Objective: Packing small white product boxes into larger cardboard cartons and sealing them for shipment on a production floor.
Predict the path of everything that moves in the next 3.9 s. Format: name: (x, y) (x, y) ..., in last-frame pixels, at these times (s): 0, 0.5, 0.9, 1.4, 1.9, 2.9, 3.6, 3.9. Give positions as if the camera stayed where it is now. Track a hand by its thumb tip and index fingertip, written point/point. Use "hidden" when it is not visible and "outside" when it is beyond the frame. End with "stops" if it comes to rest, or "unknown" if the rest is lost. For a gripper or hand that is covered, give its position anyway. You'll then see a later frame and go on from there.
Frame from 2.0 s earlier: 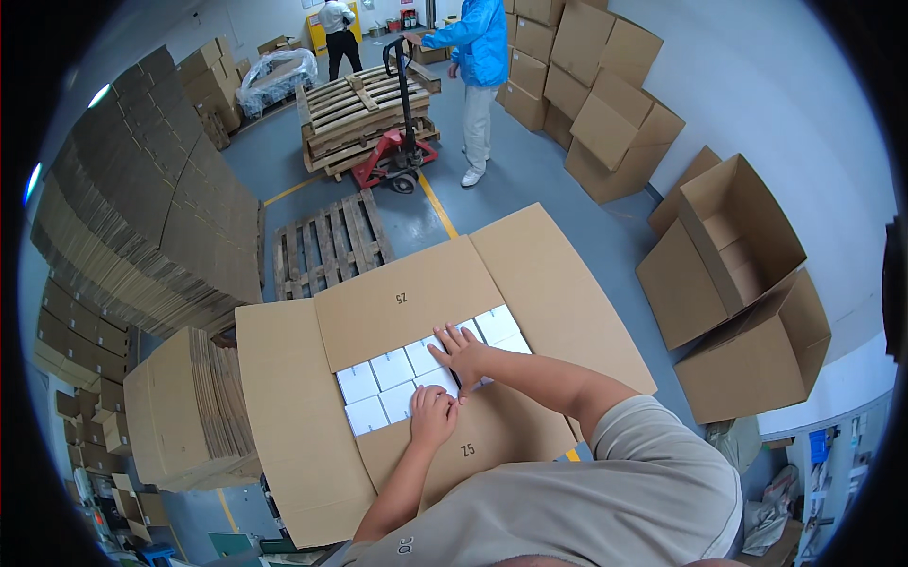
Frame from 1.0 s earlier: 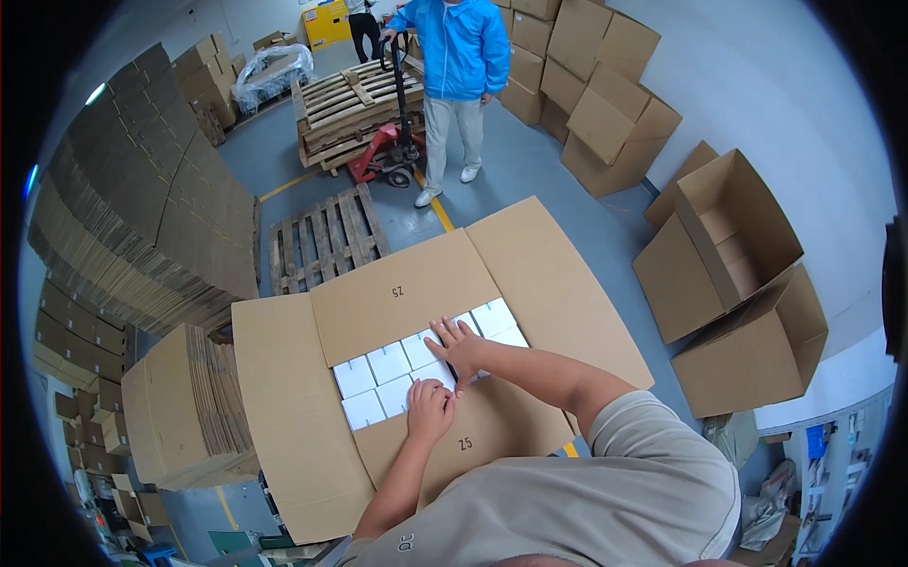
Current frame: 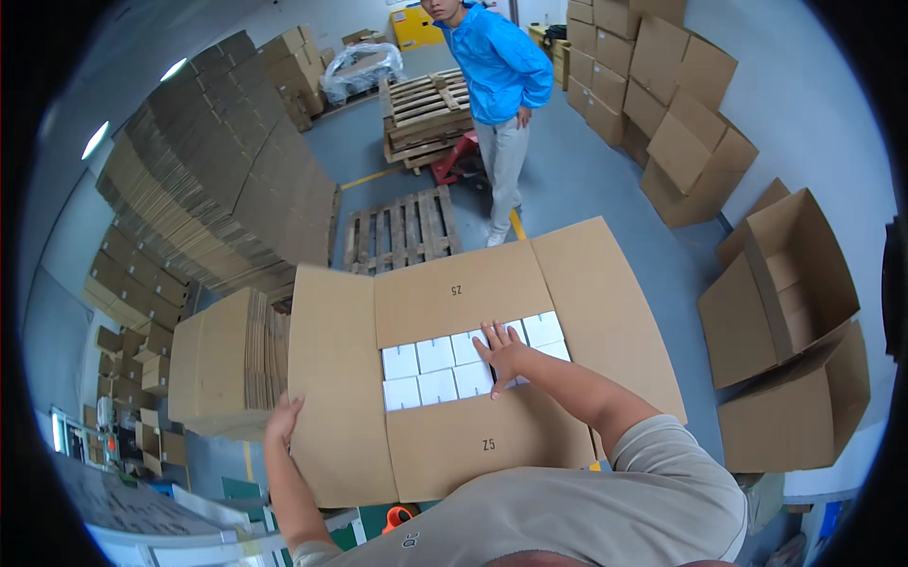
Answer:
large brown cardboard carton: (471, 363) (497, 355) (506, 352) (497, 358) (477, 368) (474, 362) stops
left hand: (292, 395)/(296, 394) (464, 400)/(449, 378) unknown
right hand: (496, 397)/(474, 338) (495, 386)/(478, 338) (629, 325)/(636, 307) (605, 385)/(595, 374) (537, 397)/(554, 350) (519, 360)/(527, 332) stops

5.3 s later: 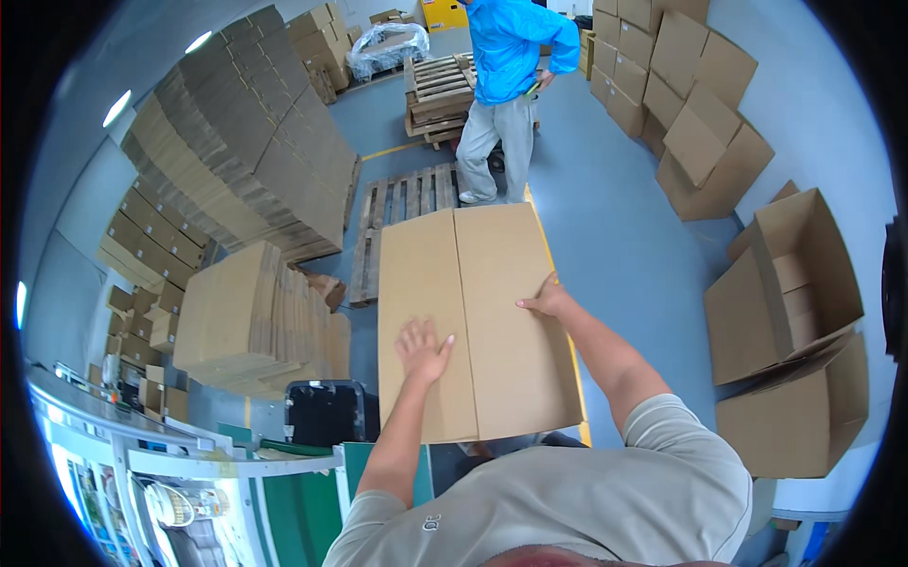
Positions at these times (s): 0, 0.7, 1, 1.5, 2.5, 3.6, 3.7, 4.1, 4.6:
orange tape dispenser: (383, 473) (383, 473) (377, 462) (392, 287) (453, 296) (455, 283) stops
left hand: (451, 342)/(423, 322) (500, 372)/(478, 355) (511, 380)/(486, 358) (518, 428)/(526, 402) (449, 265)/(453, 276) (446, 170)/(440, 174) (452, 181)/(447, 186) (460, 232)/(456, 236) (479, 218)/(467, 230)
right hand: (520, 305)/(556, 275) (406, 482)/(395, 481) (402, 478)/(402, 478) (394, 303)/(390, 278) (457, 318)/(457, 295) (457, 299)/(456, 288) stops

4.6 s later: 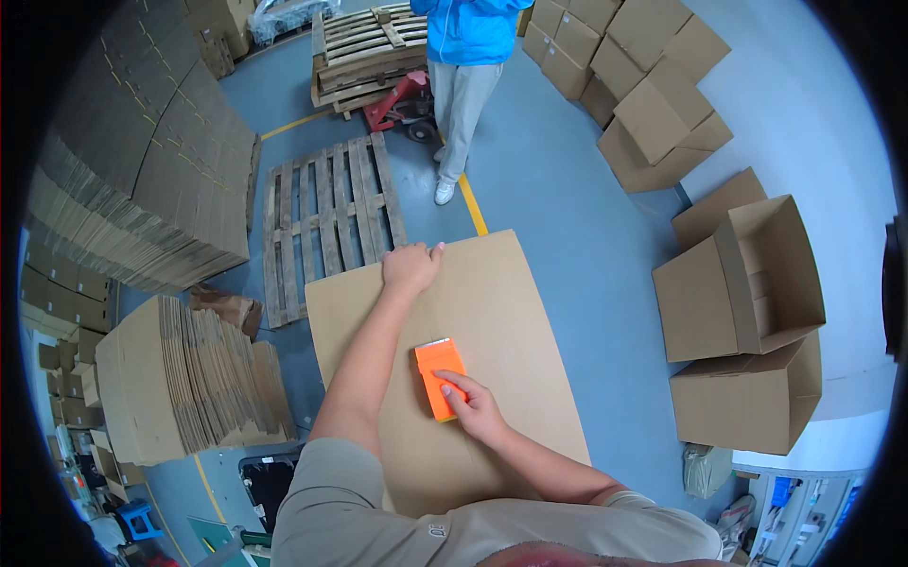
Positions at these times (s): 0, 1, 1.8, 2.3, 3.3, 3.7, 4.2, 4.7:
orange tape dispenser: (443, 378) (482, 498) (513, 545) (578, 499) (549, 512) (535, 508) (521, 504) (498, 515)
left hand: (440, 244)/(421, 257) (464, 344)/(431, 313) (513, 512)/(511, 484) (498, 497)/(510, 481) (500, 522)/(504, 518) (491, 513)/(494, 509) (482, 508)/(483, 506) (453, 513)/(455, 509)
right hand: (445, 386)/(436, 372) (489, 507)/(478, 493) (514, 539)/(507, 531) (575, 488)/(572, 482) (586, 523)/(566, 530) (567, 519)/(539, 522) (539, 524)/(510, 495) (513, 538)/(484, 506)

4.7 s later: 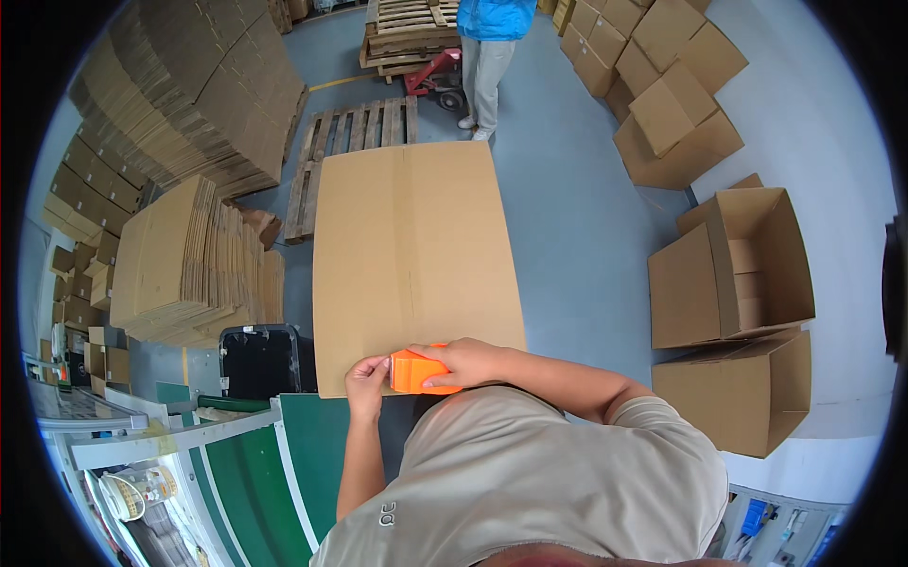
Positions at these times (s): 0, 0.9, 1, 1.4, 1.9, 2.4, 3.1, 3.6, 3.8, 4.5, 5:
orange tape dispenser: (424, 370) (582, 366) (571, 367) (551, 378) (562, 371) (543, 396) (572, 360) (600, 257) (578, 203) (476, 132) (528, 142)
left hand: (384, 361)/(387, 359) (294, 388)/(295, 389) (301, 389)/(305, 392) (314, 378)/(312, 388) (333, 401)/(319, 396) (336, 395)/(339, 390) (378, 382)/(360, 390) (542, 248)/(535, 243) (542, 204)/(542, 204) (374, 150)/(379, 149) (297, 189)/(302, 195)
right hand: (428, 387)/(410, 346) (582, 368)/(568, 349) (571, 369)/(561, 354) (539, 372)/(548, 365) (549, 375)/(554, 369) (529, 385)/(537, 386) (560, 364)/(552, 356) (611, 266)/(594, 233) (589, 216)/(571, 185) (493, 131)/(466, 120) (535, 138)/(516, 136)

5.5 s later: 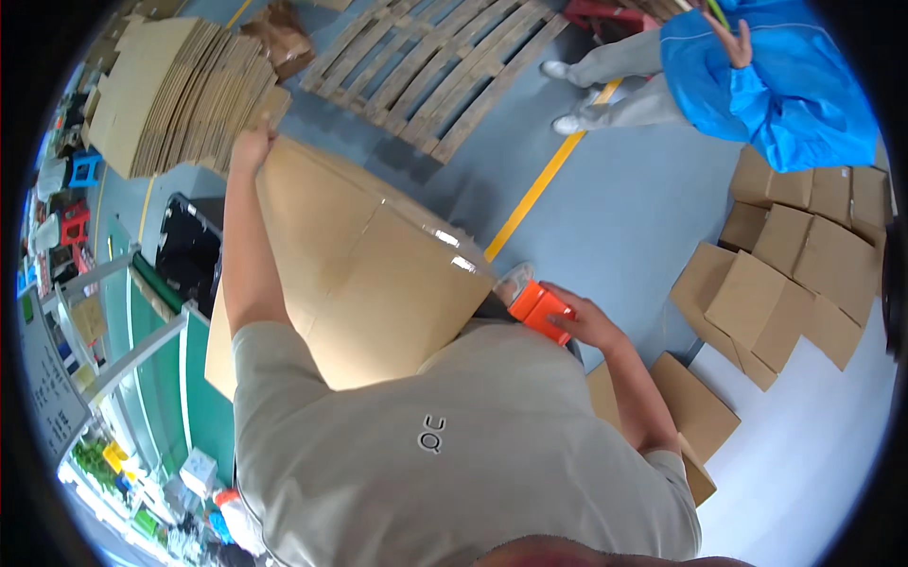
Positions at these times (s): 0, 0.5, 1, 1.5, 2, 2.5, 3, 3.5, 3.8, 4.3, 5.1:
orange tape dispenser: (543, 312) (564, 327) (518, 305) (503, 305) (509, 307) (518, 306) (521, 304) (549, 288) (583, 274) (611, 294) (626, 274)
left hand: (278, 117)/(274, 133) (285, 118)/(282, 130) (299, 128)/(303, 134) (298, 130)/(304, 136) (308, 122)/(304, 132) (488, 275)/(480, 254) (501, 282)/(494, 266) (510, 272)/(507, 266) (500, 268)/(496, 258) (468, 254)/(454, 235) (503, 250)/(486, 218)
right hand: (552, 320)/(545, 287) (568, 330)/(561, 299) (496, 280)/(494, 279) (483, 279)/(485, 279) (495, 283)/(491, 279) (496, 279)/(497, 277) (493, 280)/(493, 276) (541, 272)/(542, 270) (578, 254)/(577, 251) (610, 274)/(608, 272) (620, 263)/(617, 254)

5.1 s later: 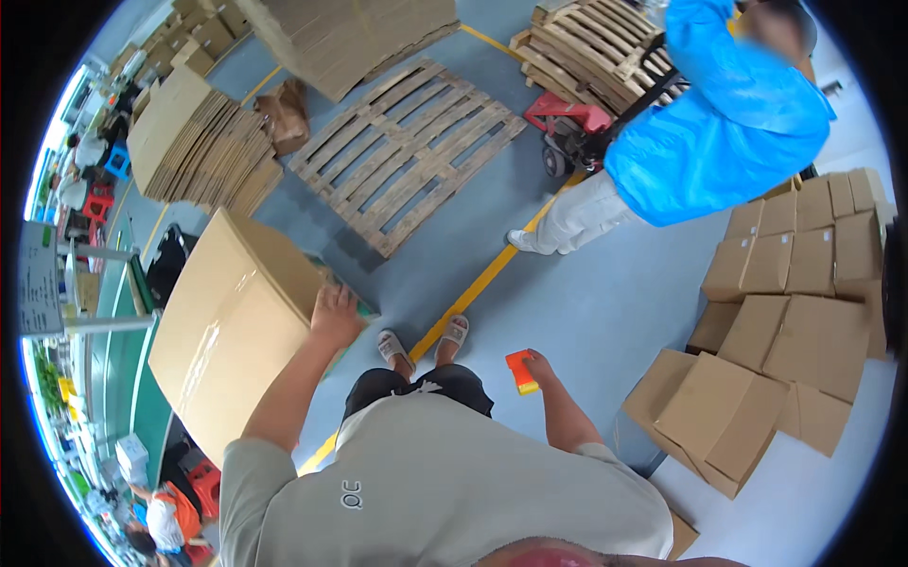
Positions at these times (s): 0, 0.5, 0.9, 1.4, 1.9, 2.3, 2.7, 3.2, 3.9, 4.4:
large brown cardboard carton: (238, 329) (238, 329) (238, 329) (238, 329) (238, 329) (238, 329) (238, 329) (226, 342) (225, 351) (235, 339)
orange tape dispenser: (524, 371) (459, 301) (212, 427) (151, 361) stops
left hand: (355, 324)/(349, 296) (259, 419)/(235, 410) (318, 484)/(316, 474) (303, 532)/(308, 530) (257, 522)/(266, 521) (228, 507)/(234, 504) (186, 435)/(187, 430) (167, 326)/(165, 325) (148, 354)/(159, 347) (150, 387)/(162, 382)
right hand: (522, 360)/(525, 352) (456, 297)/(453, 279) (225, 422)/(201, 413) (161, 373)/(158, 369) (113, 408)/(110, 401) (177, 442)/(179, 435) (224, 421)/(218, 405) (358, 491)/(372, 482) (332, 300)/(339, 316) (347, 300)/(342, 319)

